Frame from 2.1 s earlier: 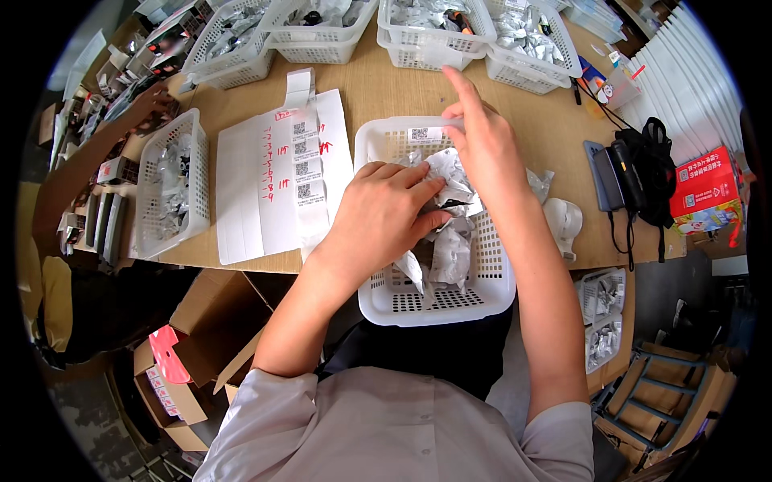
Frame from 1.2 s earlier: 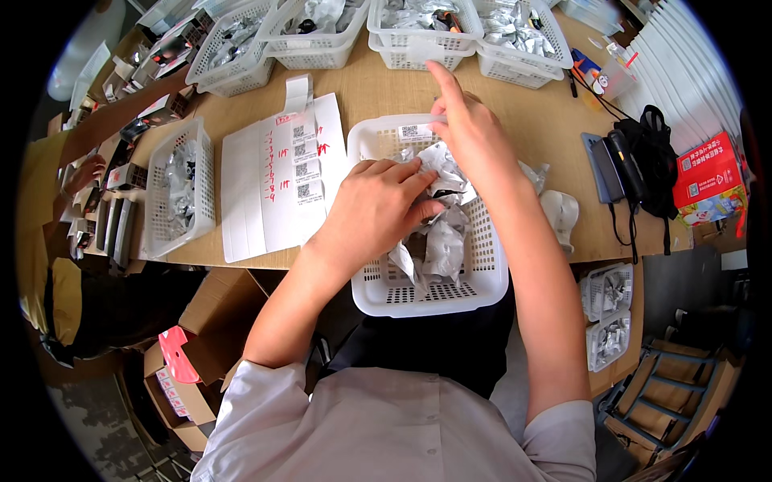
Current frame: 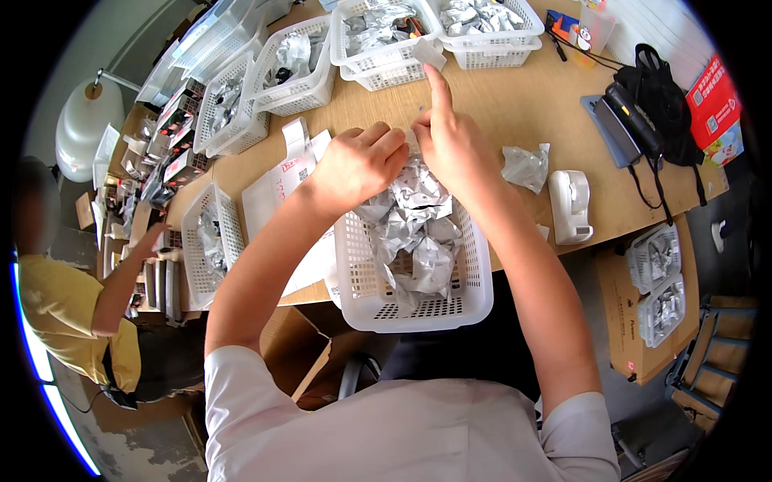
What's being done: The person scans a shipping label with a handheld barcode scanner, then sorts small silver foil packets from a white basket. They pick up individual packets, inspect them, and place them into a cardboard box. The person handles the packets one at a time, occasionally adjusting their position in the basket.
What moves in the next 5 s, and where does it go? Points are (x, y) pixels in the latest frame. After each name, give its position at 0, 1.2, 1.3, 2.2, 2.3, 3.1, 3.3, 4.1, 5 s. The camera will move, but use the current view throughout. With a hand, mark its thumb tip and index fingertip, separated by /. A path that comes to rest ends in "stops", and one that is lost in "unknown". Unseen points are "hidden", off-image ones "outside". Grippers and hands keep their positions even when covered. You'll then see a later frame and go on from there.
small white QR code sticker: (428, 54) (409, 61) (400, 62) (376, 67) (376, 64) (364, 85) (400, 51) (474, 88) (468, 96)
left hand: (384, 159)/(396, 149) (392, 146)/(389, 130) (392, 149)/(389, 132) (393, 149)/(391, 133) (393, 149)/(391, 133) (386, 141)/(386, 132) (387, 147)/(392, 136) (401, 143)/(393, 127) (396, 156)/(401, 129)
right hand: (422, 128)/(432, 69) (423, 136)/(419, 75) (422, 138)/(413, 77) (414, 140)/(387, 79) (414, 139)/(384, 78) (406, 149)/(375, 88) (410, 138)/(404, 62) (445, 121)/(469, 93) (439, 139)/(467, 103)

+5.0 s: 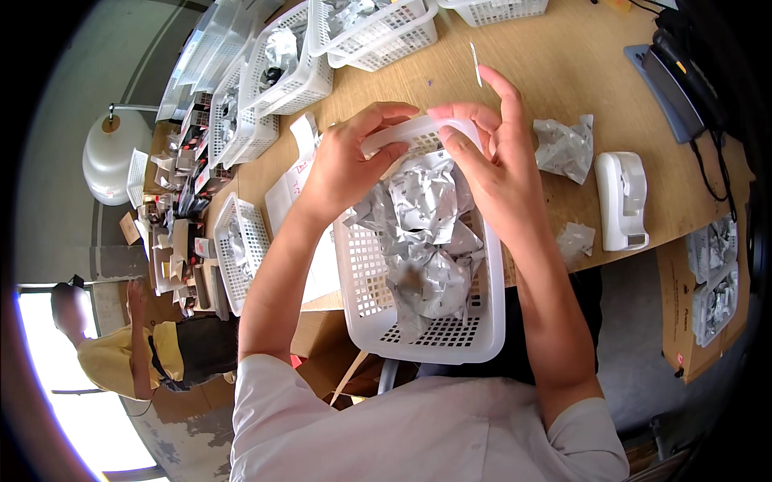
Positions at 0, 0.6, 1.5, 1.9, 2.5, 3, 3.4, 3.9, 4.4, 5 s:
white perforated plastic basket: (420, 241) (420, 243) (416, 243) (414, 243) (410, 235) (409, 237) (411, 240) (408, 238) (403, 241) (415, 259)
QR code label with clear tape: hidden hidden hidden hidden hidden hidden hidden (366, 178) (299, 229) (268, 238)
small white QR code sticker: (475, 64) (479, 64) (476, 51) (476, 51) (484, 49) (482, 50) (475, 52) (468, 51) (499, 48) (549, 152)
left hand: (406, 148)/(407, 114) (409, 145)/(408, 122) (386, 159)/(401, 142) (389, 149)/(398, 138) (388, 138)/(398, 132) (377, 155)/(388, 148) (366, 179)/(378, 170) (347, 203)/(359, 195) (271, 216)/(261, 217) (280, 255)/(270, 226)
right hand: (444, 128)/(477, 72) (447, 131)/(478, 72) (435, 133)/(479, 74) (440, 131)/(481, 75) (470, 144)/(493, 72) (467, 140)/(486, 71) (462, 148)/(480, 75) (459, 148)/(473, 74) (498, 117)/(515, 64) (521, 281)/(538, 190)

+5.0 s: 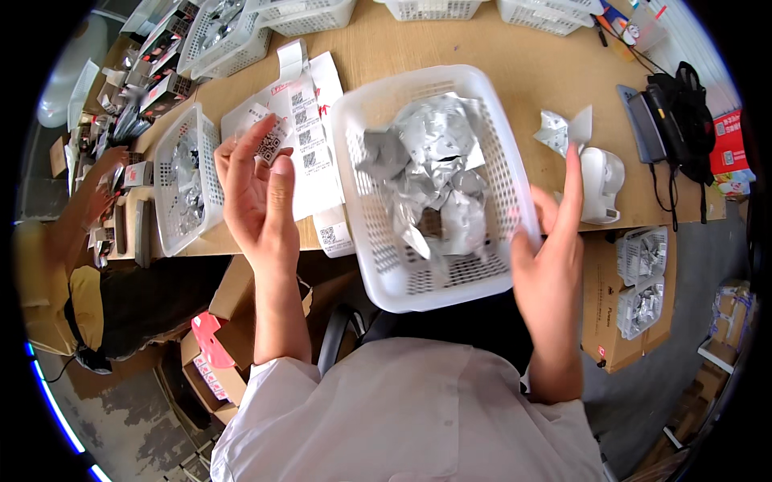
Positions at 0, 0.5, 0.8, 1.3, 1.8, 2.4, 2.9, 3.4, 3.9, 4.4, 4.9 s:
white perforated plastic basket: (434, 190) (473, 160) (462, 144) (475, 156) stops
QR code label with clear tape: (264, 136) (324, 178) (379, 191) (436, 149) (485, 117) hidden hidden hidden hidden (424, 118) (512, 306)
small white QR code sticker: (579, 125) (512, 51) (468, 16) (511, 58) (481, 72) (466, 71) (465, 70) (467, 70) (460, 68) stops
left hand: (276, 159)/(270, 123) (359, 229)/(329, 173) (418, 247)/(425, 208) (490, 164)/(497, 133) (451, 118)/(449, 122) (455, 125)/(452, 128) (455, 126)/(452, 128) (456, 124)/(453, 126) (464, 122)/(457, 118) (417, 121)/(413, 65) (465, 300)/(488, 267)
right hand: (526, 228)/(569, 148) (472, 69)/(420, 17) (481, 36)/(474, 4) (531, 78)/(529, 66) (500, 72)/(501, 70) (481, 72)/(485, 71) (476, 72)/(487, 72) (472, 71)/(478, 52) (466, 69)/(468, 57) (527, 127)/(538, 76) (509, 288)/(517, 287)

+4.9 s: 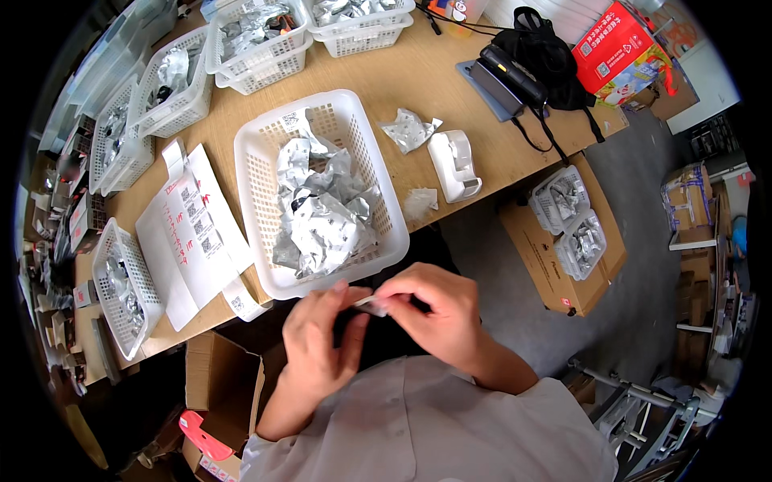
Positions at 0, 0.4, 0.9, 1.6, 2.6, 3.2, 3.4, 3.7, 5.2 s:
white perforated plastic basket: (320, 194) (320, 194) (320, 194) (320, 194) (301, 174) (295, 164) stops
QR code label with clear tape: (373, 305) (422, 204) (422, 199) (410, 207) stops
opened silver foil packet: (327, 233) (327, 233) (327, 233) (327, 233) (332, 189) (336, 279) (337, 294) (337, 306) (318, 111)
left hand: (358, 316)/(344, 281) (374, 332)/(387, 325) (377, 344)/(386, 339) (288, 294)/(287, 279) (327, 255)/(305, 218) (332, 290)/(310, 264) (330, 300)/(316, 279) (326, 304)/(316, 281) (320, 260)/(299, 226)
right hand: (385, 291)/(388, 287) (434, 207)/(437, 206) (423, 211)/(433, 202) (436, 221)/(440, 199) (346, 208)/(339, 163) (349, 289)/(354, 261) (368, 285)/(371, 268) (361, 287)/(368, 276) (330, 113)/(345, 103)

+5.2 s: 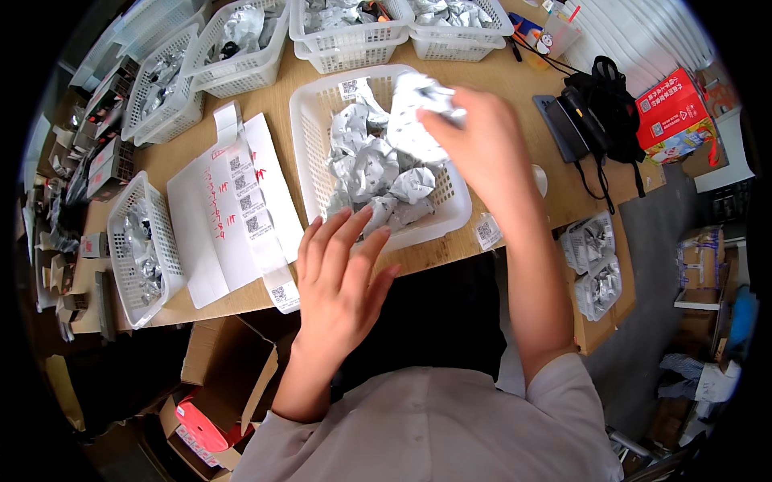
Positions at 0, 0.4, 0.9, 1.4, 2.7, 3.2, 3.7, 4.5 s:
opened silver foil packet: (421, 116) (408, 88) (394, 60) (382, 93) (387, 103) stops
bunch of crumpled silver foil packets: (398, 196) (398, 196) (398, 196) (398, 196) (400, 199) (400, 178) (386, 224) (298, 218)
left hand: (385, 267)/(378, 231) (387, 257)/(387, 230) (387, 252)/(386, 229) (384, 255)/(387, 232) (370, 223)/(375, 188) (342, 184)/(338, 169) (405, 285)/(347, 215) (264, 215)/(258, 163)
right hand: (426, 119)/(439, 112) (406, 145)/(405, 147) (407, 87)/(408, 74) (404, 107)/(406, 91) (444, 200)/(430, 180) (443, 177)/(452, 174) (393, 282)/(410, 266) (405, 227)/(388, 215)

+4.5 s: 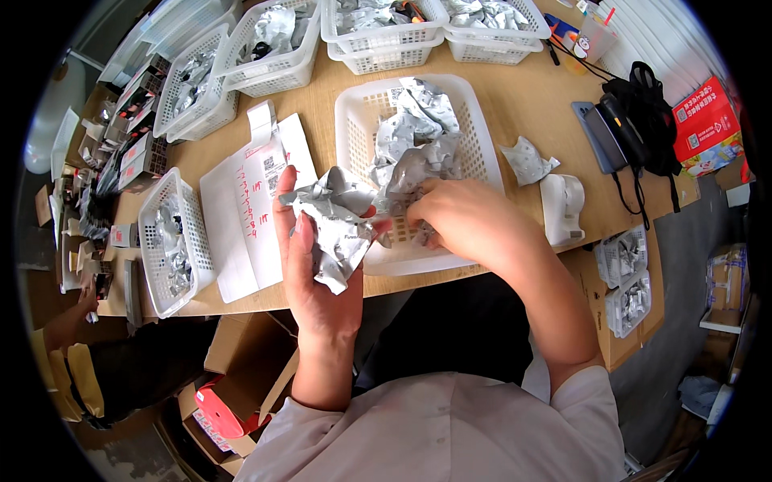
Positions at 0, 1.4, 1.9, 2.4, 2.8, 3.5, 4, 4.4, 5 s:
bunch of crumpled silver foil packets: (330, 224) (290, 219) (289, 239) (322, 262) (333, 271) (354, 293) (351, 273) (389, 203) (389, 203)
bunch of printed silver foil packets: (410, 160) (410, 175) (396, 202) (492, 238) (506, 220) (511, 278) (497, 247) (433, 228) (433, 228)
single silver foil packet: (528, 160) (528, 160) (528, 160) (528, 160) (528, 160) (528, 160) (528, 160) (528, 160) (542, 196)
left hand: (295, 221)/(291, 167) (283, 230)/(246, 187) (278, 258)/(239, 203) (295, 285)/(299, 187) (301, 299)/(338, 192) (341, 352)/(356, 223) (357, 313)/(344, 207) (419, 256)/(399, 187) (420, 323)/(398, 285)
right hand: (439, 235)/(423, 222) (378, 232)/(390, 194) (408, 232)/(411, 205) (497, 253)/(478, 208) (552, 209)/(482, 171) (533, 285)/(495, 237) (500, 247)/(499, 196) (476, 217)/(488, 165) (580, 195)/(529, 162)

